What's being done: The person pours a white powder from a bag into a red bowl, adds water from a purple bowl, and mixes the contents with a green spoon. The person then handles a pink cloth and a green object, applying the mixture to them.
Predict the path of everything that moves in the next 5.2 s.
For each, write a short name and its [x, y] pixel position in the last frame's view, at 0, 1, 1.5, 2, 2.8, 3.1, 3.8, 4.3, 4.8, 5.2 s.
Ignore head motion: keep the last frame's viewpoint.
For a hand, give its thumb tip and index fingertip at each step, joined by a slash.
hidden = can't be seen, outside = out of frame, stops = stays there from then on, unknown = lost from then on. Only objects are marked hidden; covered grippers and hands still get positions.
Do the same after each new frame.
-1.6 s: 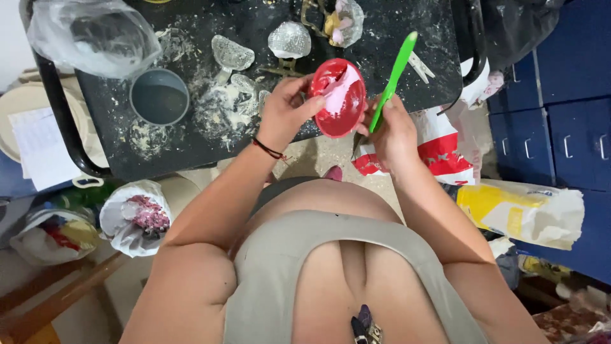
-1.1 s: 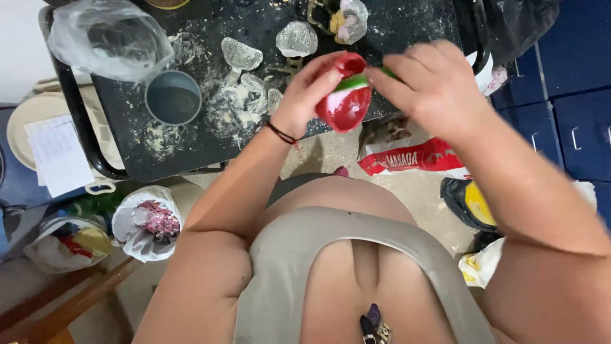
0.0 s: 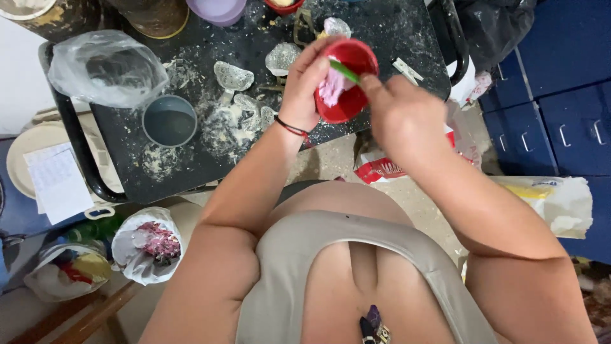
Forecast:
red mixing bowl: [345, 81] [342, 73] [356, 81] [347, 87] [329, 110] stops
green spatula: [351, 75] [356, 67] [389, 50] [340, 121] [379, 99] [367, 101] [372, 88] [363, 70] [394, 83] [386, 92]
perforated metal impression tray: [233, 76] [233, 76] [233, 76] [233, 76] [233, 76] [233, 76] [278, 58] [341, 83] [323, 87] [338, 118]
left hand: [332, 63]/[343, 42] [335, 55]/[336, 30] [351, 70]/[352, 38] [318, 82]/[336, 47] [247, 86]/[256, 74] [231, 118]/[219, 91] [265, 80]/[273, 81] [315, 102]/[326, 101] [297, 107]/[304, 104] [312, 119]/[312, 134]
right hand: [378, 93]/[368, 74] [389, 80]/[373, 65] [409, 45]/[406, 32] [350, 135]/[337, 139] [382, 110]/[370, 113] [370, 110]/[358, 113] [377, 104]/[366, 86] [372, 88]/[367, 60] [403, 92]/[396, 71] [399, 96]/[385, 87]

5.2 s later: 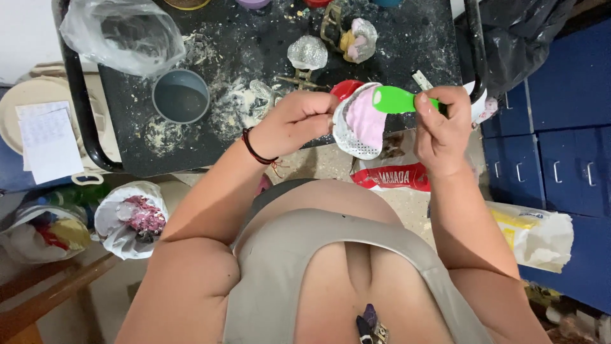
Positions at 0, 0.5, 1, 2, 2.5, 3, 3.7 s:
green spatula: [412, 101] [374, 89] [382, 98] [402, 87] [387, 128] [388, 126] [391, 108]
perforated metal impression tray: [360, 120] [349, 70] [340, 62] [361, 104] [340, 82] [352, 87] [344, 86]
left hand: [335, 117]/[333, 132] [329, 92]/[328, 103] [318, 81]/[323, 95] [335, 109]/[343, 111] [312, 97]/[322, 95] [326, 103]/[336, 102] [324, 106]/[332, 103]
right hand: [424, 108]/[414, 97] [389, 125]/[389, 99] [408, 117]/[391, 98] [405, 112]/[408, 86] [392, 142]/[392, 122] [387, 148]/[393, 123] [391, 141]/[402, 113]

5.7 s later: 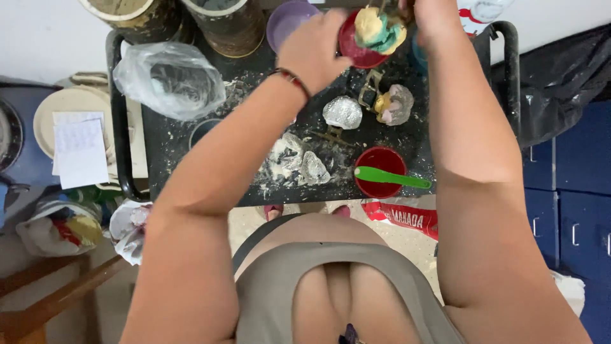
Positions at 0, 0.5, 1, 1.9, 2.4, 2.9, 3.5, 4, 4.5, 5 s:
perforated metal impression tray: hidden hidden [283, 103] [283, 103] [283, 103] [283, 103] [283, 103] [285, 111] [384, 206] [431, 227]
green and yellow dental cast on metal holder: hidden [385, 29] [358, 35] [316, 49] [324, 52] [339, 89] [389, 126] [383, 161] [401, 198] [424, 206]
green and yellow dental cast on metal holder: hidden [401, 45] [398, 45] [364, 36] [364, 48] stops
left hand: [351, 55]/[347, 29] [395, 42]/outside [360, 48]/[341, 31] [313, 47]/[324, 21] [324, 45]/[345, 24] [351, 63]/[339, 72] [256, 98]/[262, 80] [274, 82]/[251, 94] [380, 185]/[352, 187] [419, 211]/[390, 213]

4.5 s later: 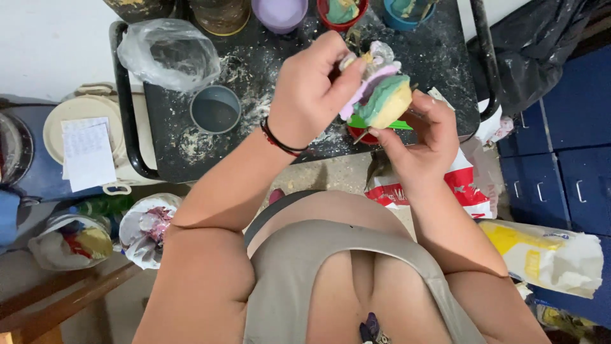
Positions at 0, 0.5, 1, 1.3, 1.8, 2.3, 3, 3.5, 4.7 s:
perforated metal impression tray: [368, 86] [410, 95] [416, 92] [421, 86] [464, 75] [457, 74] [499, 69] [504, 69] [423, 18]
green and yellow dental cast on metal holder: [386, 101] [408, 107] [410, 107] [415, 102] [468, 93] [457, 93] [478, 87] [488, 91] [422, 50]
left hand: [360, 63]/[337, 75] [396, 77]/[373, 90] [400, 76]/[376, 89] [406, 70]/[382, 80] [443, 140]/[465, 59] [441, 116]/[455, 64] [443, 108]/[468, 60] [459, 88]/[479, 80] [422, 77]/[415, 69]
right hand: [377, 132]/[418, 101] [395, 137]/[439, 110] [393, 137]/[438, 109] [397, 131]/[442, 100] [433, 116]/[473, 86] [418, 111]/[473, 99] [486, 110]/[460, 65] [485, 115]/[455, 77] [444, 152]/[526, 64]

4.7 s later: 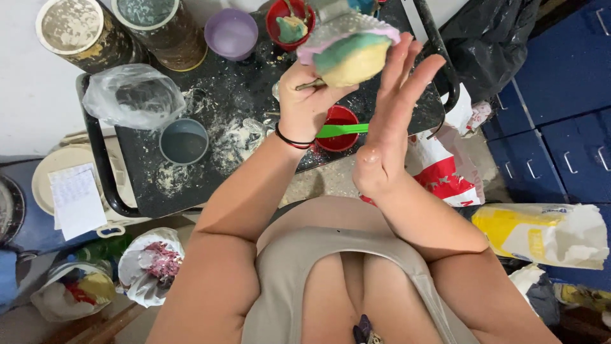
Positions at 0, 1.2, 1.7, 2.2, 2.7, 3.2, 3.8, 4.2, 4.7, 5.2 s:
perforated metal impression tray: [346, 31] [355, 48] [356, 45] [371, 50] [373, 25] [389, 38] [383, 35] [381, 44] [258, 63] [245, 82]
green and yellow dental cast on metal holder: [351, 59] [361, 74] [362, 68] [373, 70] [378, 47] [388, 65] [384, 59] [383, 65] [276, 66] hidden
left hand: [357, 84]/[350, 77] [359, 93]/[356, 83] [355, 90]/[351, 90] [344, 82]/[346, 83] [330, 72]/[333, 72] [305, 64]/[334, 78] [302, 65]/[334, 73] [295, 67]/[325, 77] [218, 77]/[235, 86] [217, 98]/[219, 107]
right hand: [374, 153]/[428, 61] [404, 147]/[500, 69] [403, 148]/[495, 65] [360, 150]/[453, 71] [420, 109]/[458, 77] [368, 127]/[402, 94] [401, 116]/[407, 93] [455, 83]/[501, 45] [353, 147]/[352, 120] [352, 146]/[341, 141]

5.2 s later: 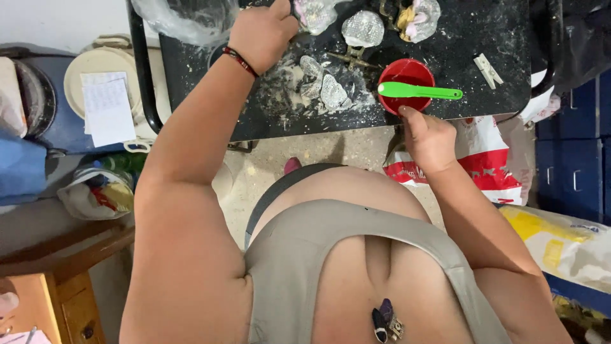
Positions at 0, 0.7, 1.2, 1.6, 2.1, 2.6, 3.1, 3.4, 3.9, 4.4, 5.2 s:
green spatula: [420, 92] [420, 92] [420, 92] [420, 92] [420, 92] [420, 92] [420, 92] [420, 92] [420, 92] [440, 100] [452, 143]
perforated metal impression tray: [316, 13] [307, 20] [303, 28] stops
metal articulator with yellow cast and pink-filled tray: [417, 19] [417, 19] [417, 19] [417, 19] [435, 17] [511, 15] [518, 13] outside [424, 26] [419, 32] [419, 32]
left hand: [277, 27]/[277, 38] [268, 30]/[278, 25] [266, 33]/[264, 38] [406, 6]/outside outside outside outside outside outside unknown
right hand: [414, 117]/[404, 109] [414, 116]/[414, 107] [476, 105]/[474, 90] [505, 88]/[511, 75] [521, 74]/[525, 65] [525, 76]/outside [511, 80]/[609, 40] [515, 72]/[601, 26] [455, 97]/[448, 77] [449, 114]/[446, 114] [480, 161]/[461, 136]

